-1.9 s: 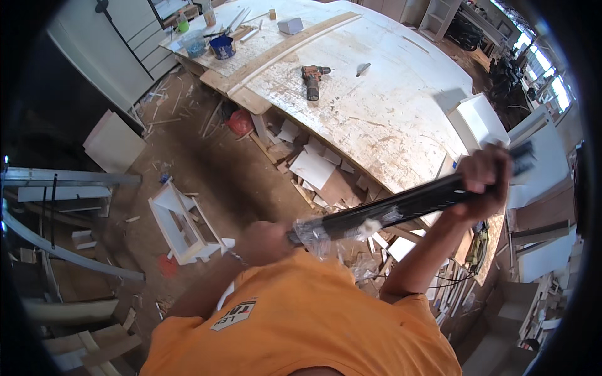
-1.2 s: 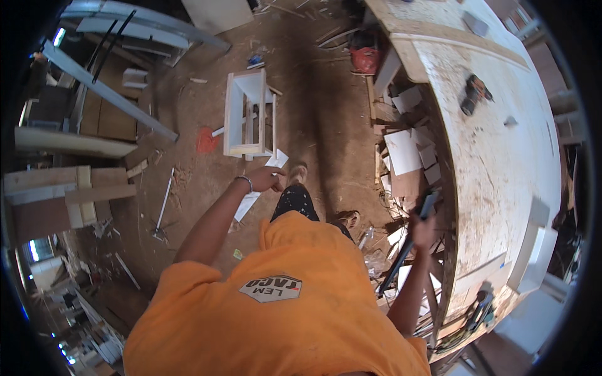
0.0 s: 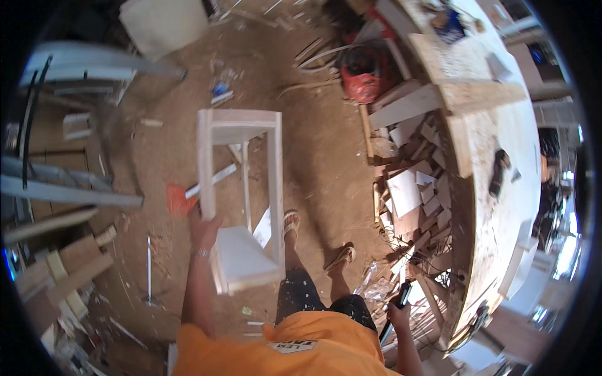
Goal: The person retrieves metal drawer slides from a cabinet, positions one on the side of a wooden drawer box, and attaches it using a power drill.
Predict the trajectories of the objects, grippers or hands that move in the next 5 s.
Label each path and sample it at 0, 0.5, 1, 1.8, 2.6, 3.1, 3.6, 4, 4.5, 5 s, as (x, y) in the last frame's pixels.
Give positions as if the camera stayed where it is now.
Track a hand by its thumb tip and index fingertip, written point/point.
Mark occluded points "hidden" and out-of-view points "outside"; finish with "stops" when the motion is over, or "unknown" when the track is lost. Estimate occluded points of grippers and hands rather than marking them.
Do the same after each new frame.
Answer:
white wooden cabinet frame: (241, 197) (553, 215) (557, 286) (542, 277) (531, 280) (535, 275) stops
black metal drawer slide: (396, 310) (389, 316) (377, 332) (389, 343) (481, 325) (531, 267) (514, 192) (490, 233) (513, 230) (538, 187)
black metal drawer slide: (394, 308) (390, 313) (379, 331) (390, 341) (481, 323) (531, 266) (517, 183) (475, 128) (489, 136) (489, 136)
left hand: (218, 217)/(203, 200) outside unknown
right hand: (389, 304)/(393, 303) (393, 304)/(392, 305) (383, 325)/(381, 325) (392, 335)/(391, 335) (481, 318)/(484, 316) (544, 284)/(542, 269) (503, 231)/(492, 233) (482, 267)/(471, 273) (502, 255)/(503, 245) (490, 270)/(489, 269)

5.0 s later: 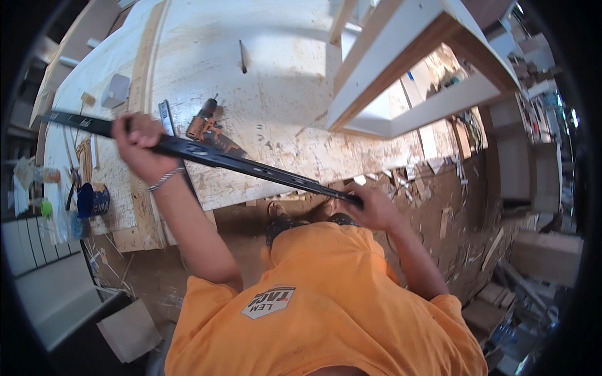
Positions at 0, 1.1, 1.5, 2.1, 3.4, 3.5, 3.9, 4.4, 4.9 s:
black metal drawer slide: (193, 150) (238, 248) (83, 251) (136, 151) (361, 127) (369, 114) (370, 90) (384, 88) (383, 90)
thin black inner slide rail: hidden hidden (359, 174) (259, 123) (210, 63) stops
left hand: (123, 114)/(133, 118) (71, 236)/(90, 235) (78, 220)/(88, 223) (173, 167)/(180, 167) (359, 154)/(349, 137) (373, 133)/(361, 115) (369, 97)/(363, 85) (385, 101)/(377, 88) (383, 102)/(378, 89)
right hand: (342, 205)/(346, 194) (383, 221)/(379, 221) (383, 196)/(380, 204) (243, 117)/(243, 104) (394, 222)/(394, 213) (402, 210)/(402, 202) (409, 186)/(406, 179) (393, 193)/(392, 184) (387, 182)/(386, 173)

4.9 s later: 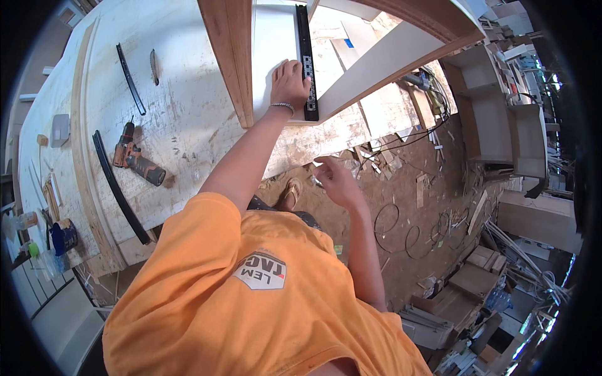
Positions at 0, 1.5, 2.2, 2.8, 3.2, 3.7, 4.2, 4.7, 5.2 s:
right hand: (319, 173)/(319, 161) (320, 138)/(320, 115) (371, 39)/(367, 33) outside/(306, 2) stops

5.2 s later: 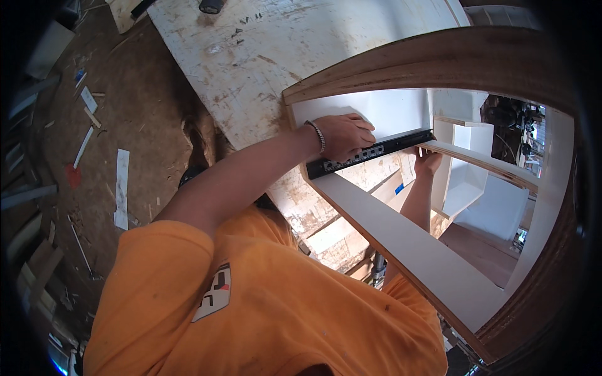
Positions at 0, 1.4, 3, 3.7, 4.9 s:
orange cordless drill: (213, 6) (213, 6) (174, 89) (178, 233) (216, 268)
left hand: (358, 150)/(371, 144) (362, 153)/(372, 146) (209, 20)/(215, 16) (242, 73)/(246, 74) (275, 218)/(282, 225)
right hand: (440, 144)/(433, 135) (438, 164)/(430, 156) (150, 112)/(187, 96) (158, 224)/(175, 220) (193, 238)/(213, 237)

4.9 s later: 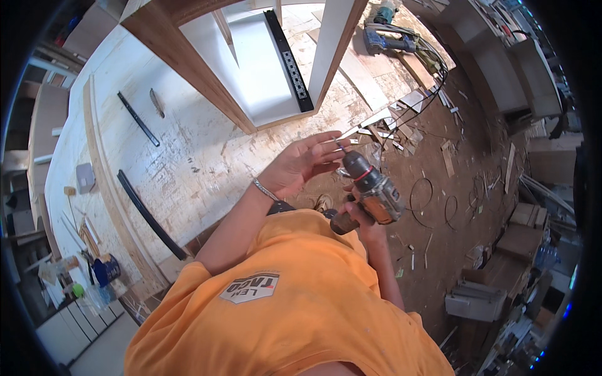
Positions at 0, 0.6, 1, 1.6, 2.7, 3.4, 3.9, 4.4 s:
black metal drawer slide: (290, 62) (286, 61) (286, 61) (287, 76) (286, 71) (283, 64) (284, 60) (289, 61)
orange cordless drill: (371, 191) (380, 221) (371, 186) (321, 97) (321, 93) (351, 151) (384, 196) (380, 199)
left hand: (318, 140)/(336, 134) (294, 80)/(284, 73) (293, 74)/(288, 74) (296, 90)/(291, 75) (296, 92)/(300, 88) (306, 101)/(305, 97) (298, 92)/(296, 92) (285, 91)/(289, 87)
right hand: (347, 207)/(349, 191) (354, 228)/(363, 213) (354, 200)/(360, 186) (313, 110)/(321, 114) (311, 103)/(320, 105) (343, 165)/(347, 166) (372, 210)/(372, 200) (366, 215)/(367, 201)

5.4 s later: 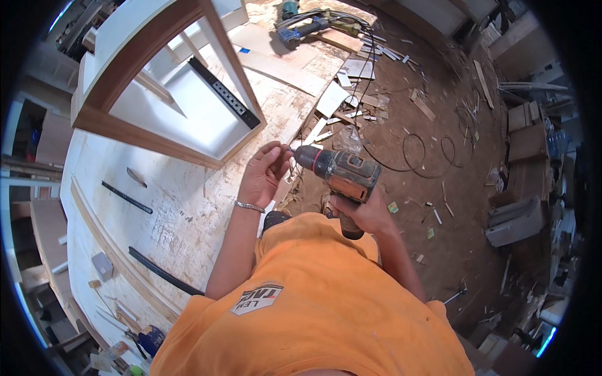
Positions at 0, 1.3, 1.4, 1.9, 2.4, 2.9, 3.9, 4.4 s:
black metal drawer slide: (224, 92) (224, 94) (224, 94) (228, 97) (228, 97) (224, 95) (234, 102) (232, 101)
orange cordless drill: (345, 177) (355, 160) (360, 154) (349, 143) (344, 140) (280, 112) (262, 101) (262, 100)
left hand: (274, 150)/(277, 142) (247, 113)/(235, 110) (247, 114)/(235, 111) (238, 112)/(230, 108) (239, 111)/(228, 106) (242, 111)/(232, 106) stops
right hand: (335, 201)/(337, 186) (333, 181)/(335, 164) (338, 175)/(338, 158) (332, 165)/(329, 151) (328, 166)/(323, 148) (282, 135)/(283, 130) (256, 116)/(267, 115) (254, 116)/(265, 113)

